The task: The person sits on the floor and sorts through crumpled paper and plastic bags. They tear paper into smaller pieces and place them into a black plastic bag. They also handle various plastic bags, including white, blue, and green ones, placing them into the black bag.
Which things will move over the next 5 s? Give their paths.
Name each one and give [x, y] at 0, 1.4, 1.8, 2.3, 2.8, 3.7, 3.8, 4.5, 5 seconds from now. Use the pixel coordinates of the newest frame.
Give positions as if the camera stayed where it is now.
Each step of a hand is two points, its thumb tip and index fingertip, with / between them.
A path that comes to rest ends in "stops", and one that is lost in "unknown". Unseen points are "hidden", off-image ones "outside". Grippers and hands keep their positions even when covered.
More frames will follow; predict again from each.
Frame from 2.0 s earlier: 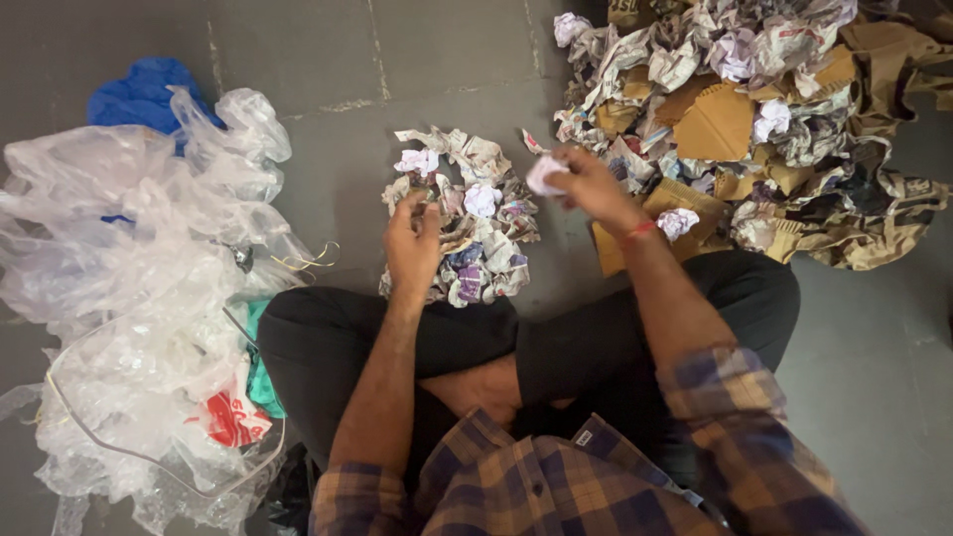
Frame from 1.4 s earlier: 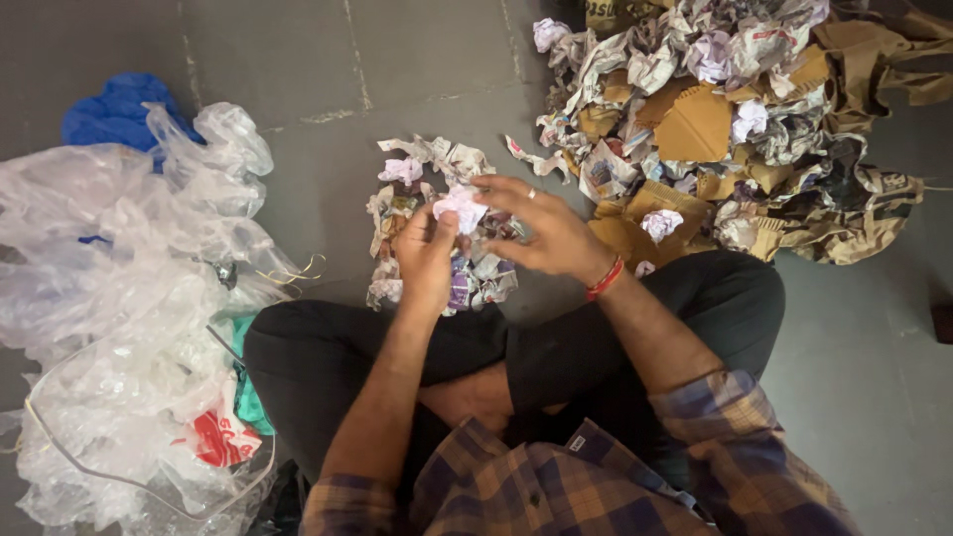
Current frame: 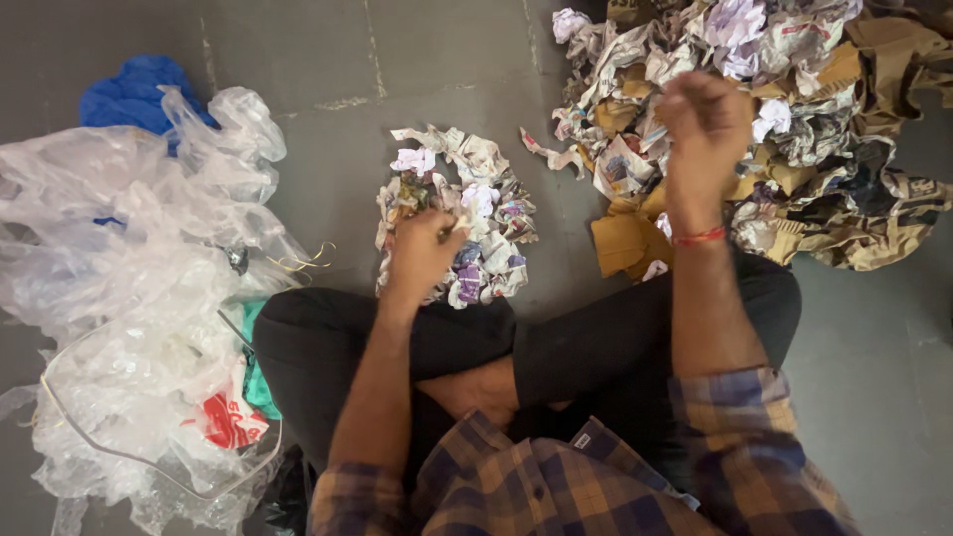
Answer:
long cream newspaper piece: [454, 228] [486, 220] [648, 108] [836, 76] [878, 62] stops
crumpled white paper ball: [478, 201] [478, 201] [478, 201] [478, 201] [478, 201] [512, 205] [508, 211] [819, 6] hidden
left hand: [464, 234]/[457, 228] [478, 232]/[471, 227] [478, 225]/[478, 213] [445, 219]/[445, 211] [403, 200]/[399, 193] [490, 220]/[488, 219] [492, 221]/[489, 221] [476, 213]/[473, 204] [451, 204]/[448, 197]
right hand: [674, 95]/[683, 81] [480, 246]/[480, 202] [656, 125]/[649, 125] [812, 116]/[837, 86] [683, 117]/[683, 98] [517, 238]/[518, 180] [520, 225]/[513, 192] [805, 58]/[804, 30] [768, 84]/[753, 60]

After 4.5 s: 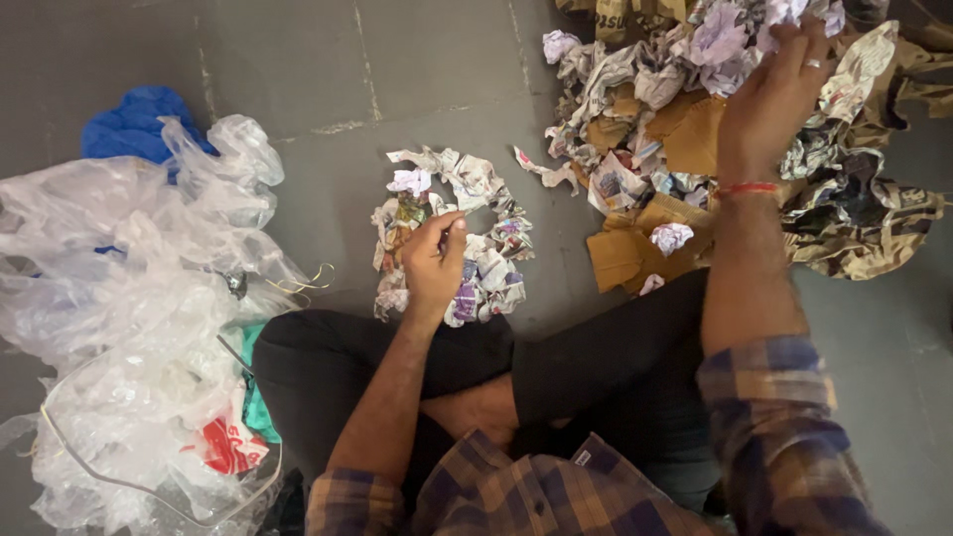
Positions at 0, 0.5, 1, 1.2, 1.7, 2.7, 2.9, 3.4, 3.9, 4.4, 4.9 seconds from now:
crumpled lilac-white paper: [410, 182] [410, 182] [410, 182] [402, 180] [457, 163] [769, 142] [769, 174] stops
purple-printed newspaper piece: [465, 298] [465, 298] [465, 298] [465, 298] [465, 298] [465, 298] [465, 298] [465, 298] [467, 280] [469, 243] [514, 223]
left hand: [461, 223]/[458, 214] [436, 214]/[433, 207] [404, 196]/[399, 186] [417, 195]/[417, 177] [434, 174]/[441, 166] [454, 193]/[468, 194] [450, 195]/[464, 197] [418, 215]/[412, 209] [469, 287]/[460, 262] [453, 225]/[451, 208] [503, 231]/[504, 217]
right hand: [777, 62]/[775, 36] [743, 88]/[728, 65] [506, 223]/[505, 207] [506, 230]/[503, 211] [511, 206]/[514, 172] [782, 144]/[799, 124] [791, 154]/[805, 133] [625, 165]/[627, 147] [489, 288]/[477, 268] [513, 211]/[501, 201] [512, 241]/[511, 196]

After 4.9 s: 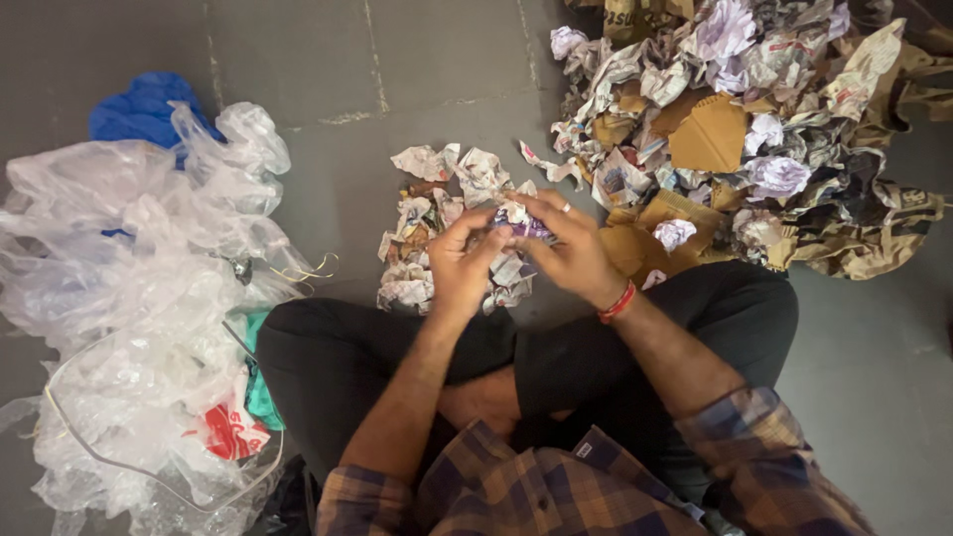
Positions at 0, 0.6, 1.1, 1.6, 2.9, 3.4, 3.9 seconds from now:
purple-printed newspaper piece: [517, 220] [498, 230] [518, 152] hidden [638, 36] stops
orange-printed newspaper scrap: [421, 234] [421, 234] [421, 234] [421, 234] [484, 234] [534, 224] [519, 234]
left hand: [505, 229]/[506, 215] [503, 242]/[502, 215] [490, 230]/[482, 187] [456, 233]/[459, 213] [479, 220]/[483, 212] [514, 232]/[501, 202] [506, 226]/[510, 212]
right hand: [515, 239]/[514, 194] [507, 263]/[496, 207] [539, 168]/[529, 155] [638, 32]/[638, 16] [515, 254]/[518, 198] [534, 220]/[533, 205] [519, 236]/[512, 218]

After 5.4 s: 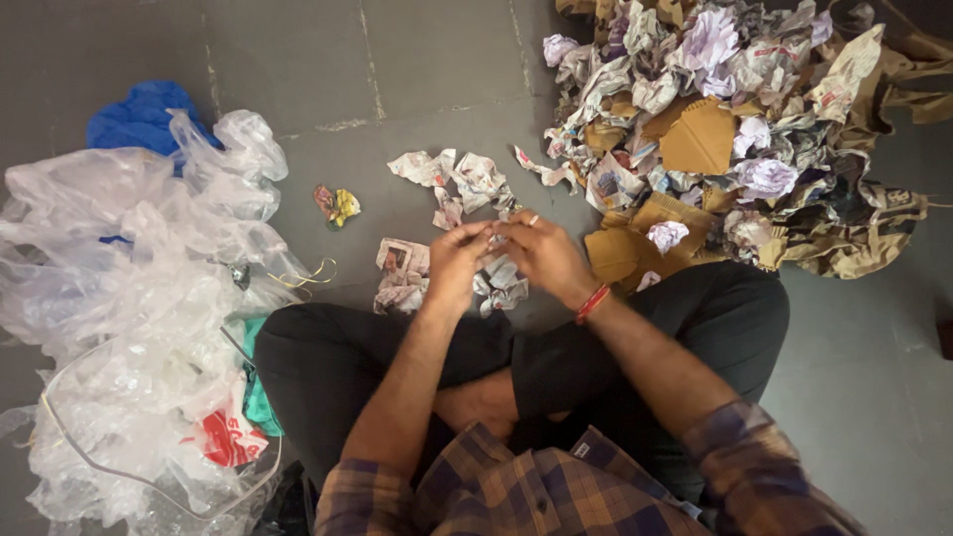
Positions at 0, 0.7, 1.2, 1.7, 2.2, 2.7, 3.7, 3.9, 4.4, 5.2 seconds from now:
small yellow and red paper scrap: [335, 204] [329, 207] [367, 205] [468, 239] [518, 234] hidden hidden hidden hidden hidden
newspaper piece with photo: [401, 268] [401, 268] [401, 268] [401, 268] [401, 268] [401, 268] [427, 221] [473, 212] [546, 223] [515, 227]
left hand: [486, 232]/[494, 225] [362, 216]/[320, 191] [386, 204]/[378, 189] [490, 228]/[504, 196] [500, 227]/[499, 216] [455, 231]/[437, 212] [419, 241]/[419, 237] [445, 232]/[449, 223] [484, 244]/[486, 224] [513, 242]/[511, 219]
right hand: [505, 243]/[497, 226] [690, 36]/outside [619, 145]/[619, 123] [494, 254]/[496, 207] [516, 242]/[508, 221] [672, 108]/[671, 105] [696, 121]/[706, 103] [584, 193]/[587, 167] [543, 223]/[534, 216] [539, 233]/[520, 213]

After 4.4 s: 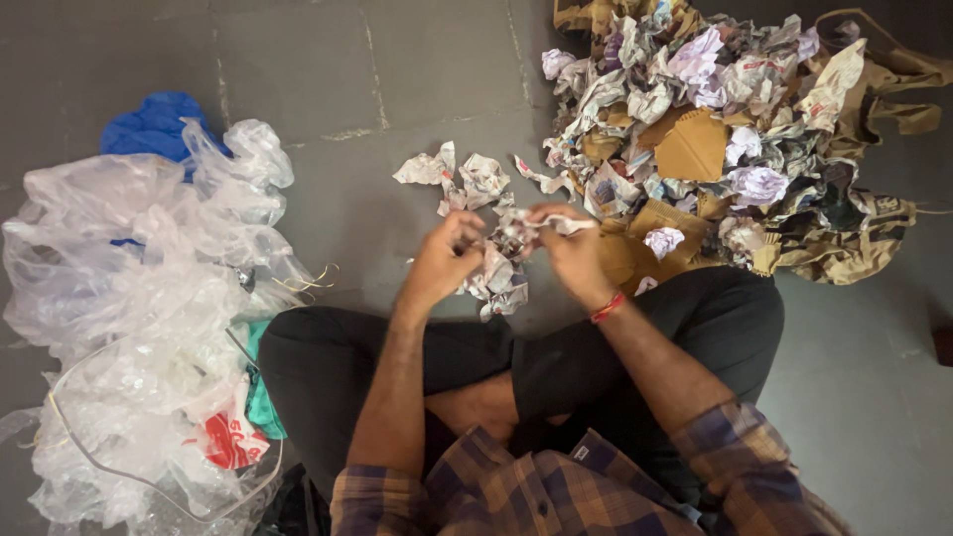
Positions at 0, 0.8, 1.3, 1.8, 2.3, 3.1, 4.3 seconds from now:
newspaper piece with photo: [539, 226] [508, 230] [507, 231] [525, 217] [484, 226] [509, 236] [610, 167]
left hand: [480, 248]/[482, 229] [508, 246]/[506, 223] [488, 240]/[488, 229] [510, 240]/[505, 207] [477, 230]/[472, 228] [499, 239]/[500, 226] [500, 236]/[499, 216]
right hand: [538, 228]/[529, 221] [534, 237]/[515, 218] [515, 245]/[508, 212] [528, 223]/[535, 203] [496, 261]/[491, 230] [518, 242]/[512, 226] [614, 163]/[610, 156]

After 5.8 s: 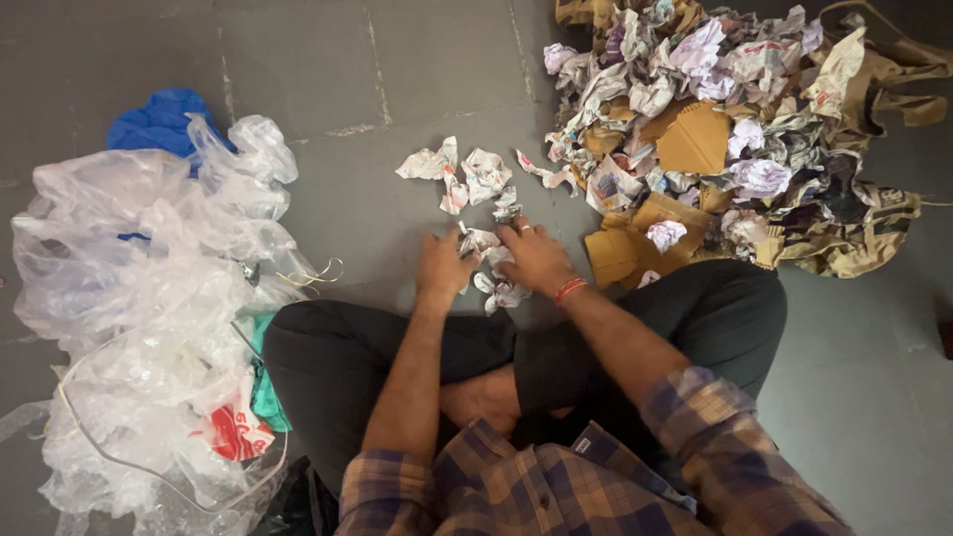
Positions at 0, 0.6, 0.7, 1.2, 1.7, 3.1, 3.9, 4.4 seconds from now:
large crumpled newspaper piece: [493, 268] [515, 220] [524, 204] [486, 228] [490, 251] [506, 208] [511, 238] [544, 186]
left hand: [477, 260]/[456, 230] [504, 234]/[477, 188] [525, 254]/[481, 185] [482, 216]/[477, 206] [482, 229]/[490, 212] [474, 230]/[487, 190] [503, 234]/[504, 222] [516, 234]/[503, 203]
right hand: [504, 270]/[503, 231] [542, 218]/[543, 209] [549, 204]/[547, 196] [505, 254]/[497, 245] [509, 261]/[479, 225] [520, 234]/[517, 219] [516, 262]/[502, 218] [557, 204]/[542, 184]

